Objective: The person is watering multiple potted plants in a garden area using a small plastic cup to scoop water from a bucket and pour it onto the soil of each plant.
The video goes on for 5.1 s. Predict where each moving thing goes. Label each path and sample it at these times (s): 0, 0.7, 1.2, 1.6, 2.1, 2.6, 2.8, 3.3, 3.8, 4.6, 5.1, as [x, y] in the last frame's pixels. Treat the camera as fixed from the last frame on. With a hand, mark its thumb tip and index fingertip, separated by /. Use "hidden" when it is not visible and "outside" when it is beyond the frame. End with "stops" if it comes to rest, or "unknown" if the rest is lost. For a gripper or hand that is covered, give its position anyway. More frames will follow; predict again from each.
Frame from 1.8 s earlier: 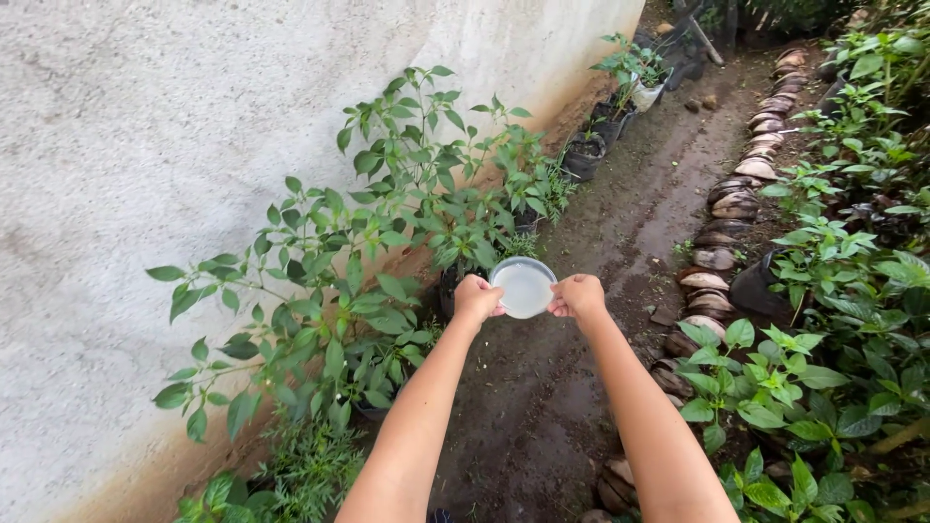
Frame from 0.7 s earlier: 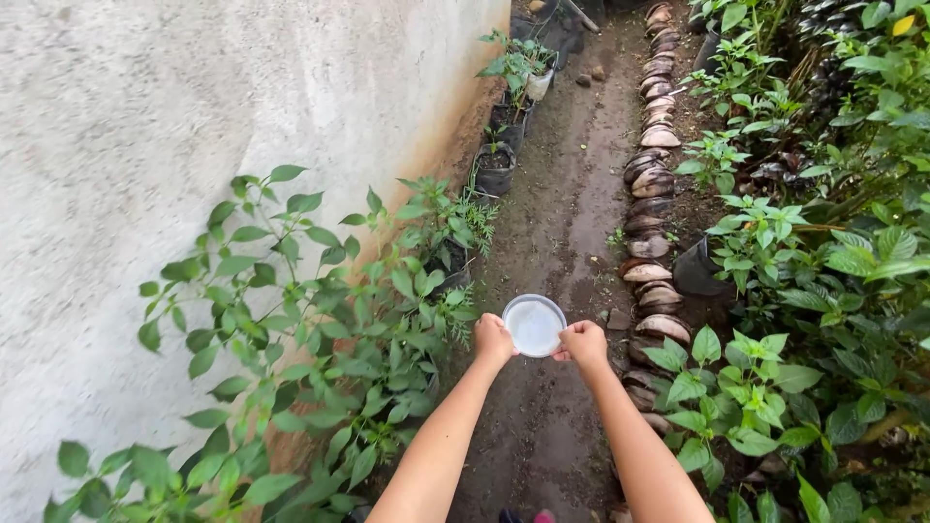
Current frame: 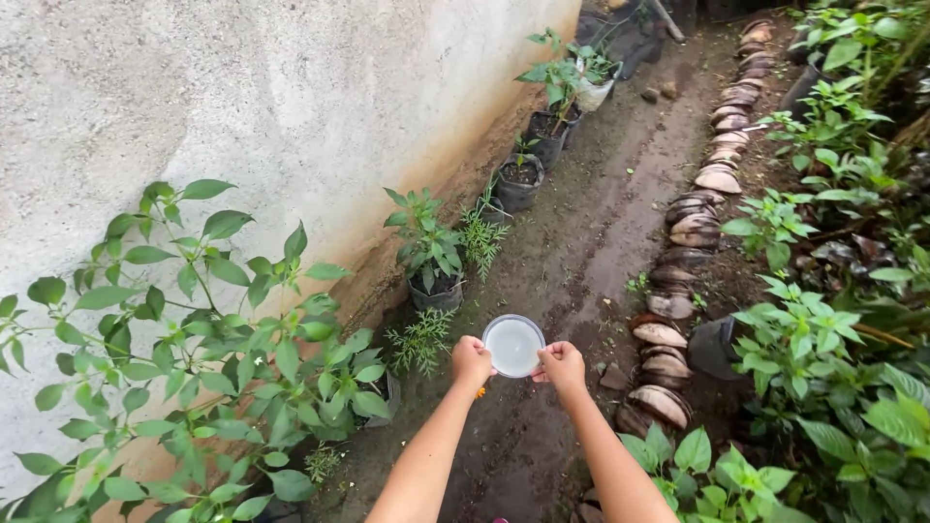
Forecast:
small clear plastic cup: [513, 346] [495, 283] [485, 279] [475, 285] [464, 275] [461, 270] [456, 269] [468, 269] [464, 251] [463, 269] [454, 269]
left hand: [485, 349]/[482, 345] [473, 279]/[470, 286] [466, 274]/[466, 279] [457, 286]/[456, 290] [437, 273]/[433, 260] [435, 263]/[434, 243] [440, 262]/[434, 245] [437, 269]/[428, 255] [435, 270]/[429, 265] [439, 275]/[431, 261] [441, 268]/[432, 253]
right hand: [539, 349]/[543, 351] [516, 275]/[520, 282] [503, 266]/[506, 276] [488, 276]/[489, 275] [477, 270]/[475, 270] [473, 265]/[471, 265] [468, 264]/[467, 264] [478, 263]/[478, 260] [475, 248]/[475, 244] [472, 267]/[476, 265] [461, 269]/[467, 267]

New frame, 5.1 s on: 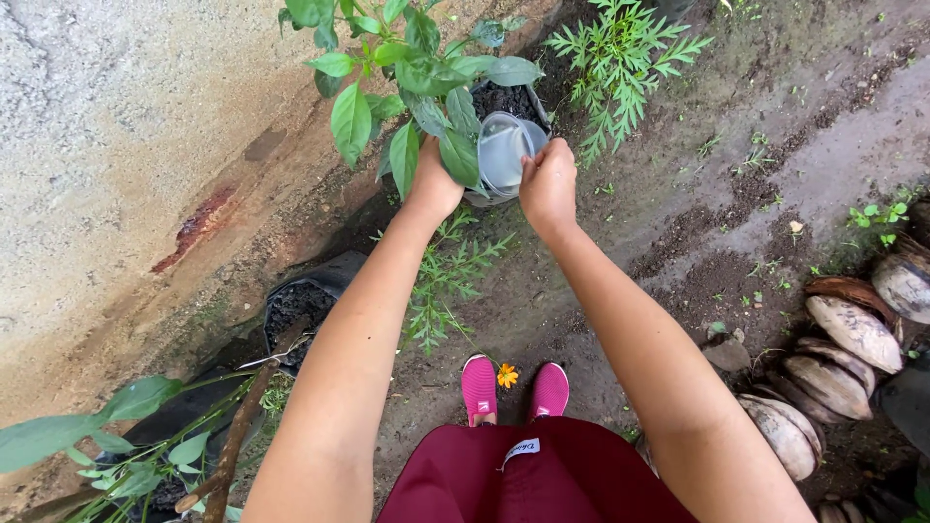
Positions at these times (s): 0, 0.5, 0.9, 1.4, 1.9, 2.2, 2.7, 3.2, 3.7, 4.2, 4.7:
small clear plastic cup: [509, 154] [558, 117] [535, 51] [615, 119] [821, 172] outside outside [835, 129] [582, 89] hidden hidden
left hand: [476, 151]/[462, 104] [465, 155]/[459, 121] [466, 160]/[455, 123] [485, 160]/[471, 133] [610, 249]/[605, 235] [764, 208]/[734, 175] [845, 158]/[817, 74] [543, 74]/outside [198, 27]/outside unknown
right hand: [526, 157]/[542, 159] [566, 129]/[589, 118] [553, 84]/[573, 85] [635, 146]/[643, 156] [878, 195]/[884, 211] outside outside unknown

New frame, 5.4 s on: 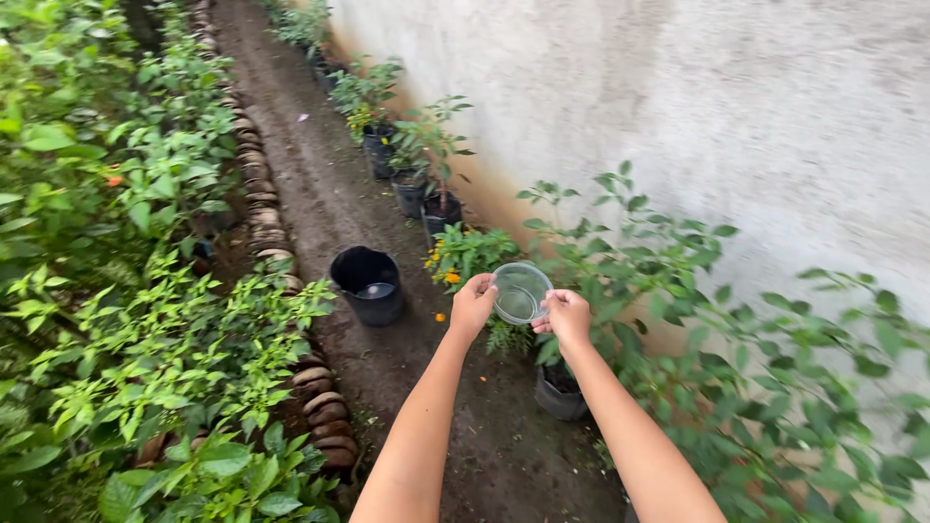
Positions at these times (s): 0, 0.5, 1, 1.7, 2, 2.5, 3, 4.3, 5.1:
small clear plastic cup: [520, 292] [428, 277] [397, 227] [363, 221] [347, 215] [354, 243] [371, 286] [360, 291] [332, 208]
left hand: [494, 286]/[494, 277] [406, 278]/[403, 268] [380, 233]/[376, 224] [349, 228]/[344, 223] [337, 223]/[332, 217] [346, 254]/[341, 250] [364, 292]/[357, 291] [360, 288]/[353, 284] [319, 206]/[318, 207]
right hand: [549, 290]/[545, 294] [452, 264]/[450, 269] [416, 217]/[415, 220] [377, 209]/[377, 214] [362, 207]/[362, 210] [365, 236]/[368, 239] [381, 284]/[384, 284] [373, 298]/[375, 295] [349, 210]/[350, 210]

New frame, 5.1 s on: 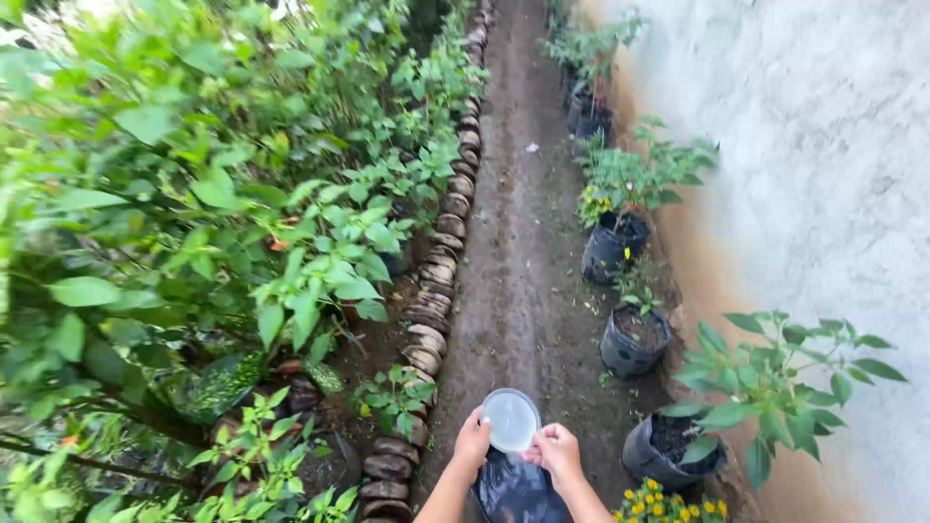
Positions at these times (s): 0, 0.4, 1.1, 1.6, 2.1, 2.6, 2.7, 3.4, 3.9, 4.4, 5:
small clear plastic cup: [510, 420] [486, 415] [349, 452] outside outside outside outside hidden hidden hidden outside
left hand: [490, 414]/[489, 403] [457, 412]/[457, 392] [313, 463]/[315, 430] outside outside outside outside unknown
right hand: [534, 436]/[536, 437] [516, 424]/[517, 427] [381, 452]/[387, 463] [258, 509]/[271, 514] outside outside outside unknown

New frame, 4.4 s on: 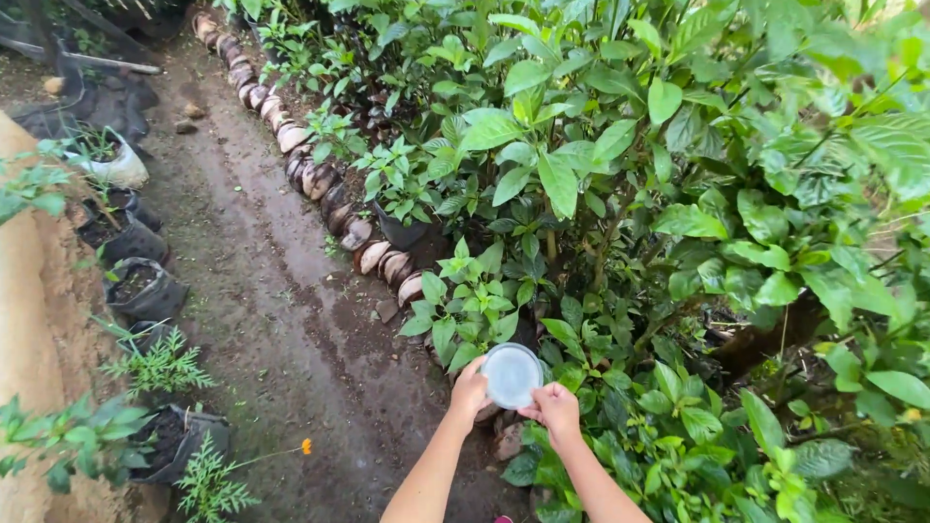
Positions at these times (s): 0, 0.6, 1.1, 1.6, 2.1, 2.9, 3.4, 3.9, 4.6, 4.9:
small clear plastic cup: [511, 375] [524, 362] [518, 360] [514, 355] [509, 351] [518, 347] [516, 334] [509, 339] [518, 327] [513, 325]
left hand: [486, 376]/[487, 357] [497, 390]/[498, 374] [478, 380]/[497, 358] [458, 351]/[470, 334] [450, 359]/[466, 341] [456, 363]/[470, 344] stops
right hand: [534, 389]/[538, 396] [534, 380]/[537, 386] [527, 373]/[531, 378] [524, 367]/[527, 370] [520, 363]/[522, 365] [528, 356]/[531, 359] [526, 343]/[529, 347] [519, 347]/[522, 350] [522, 335]/[526, 341] [517, 334]/[523, 338]

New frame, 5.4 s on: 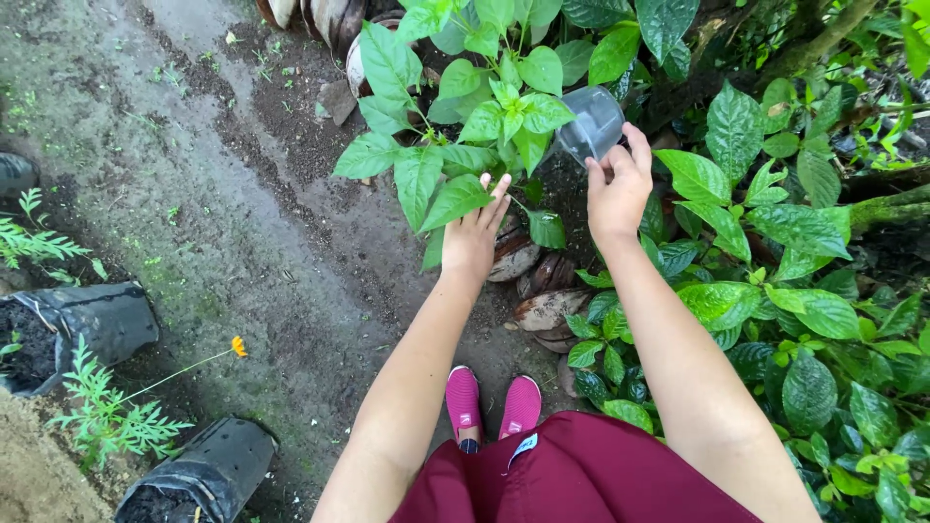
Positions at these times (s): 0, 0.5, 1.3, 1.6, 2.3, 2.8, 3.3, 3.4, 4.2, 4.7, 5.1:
small clear plastic cup: [589, 125] [656, 101] outside outside outside outside outside outside outside outside outside
left hand: [485, 235]/[506, 192] [504, 259]/[522, 206] [919, 309]/[893, 256] outside outside outside outside outside outside outside outside
right hand: [591, 161]/[604, 172] [656, 147]/[662, 162] outside outside outside outside outside outside outside outside outside

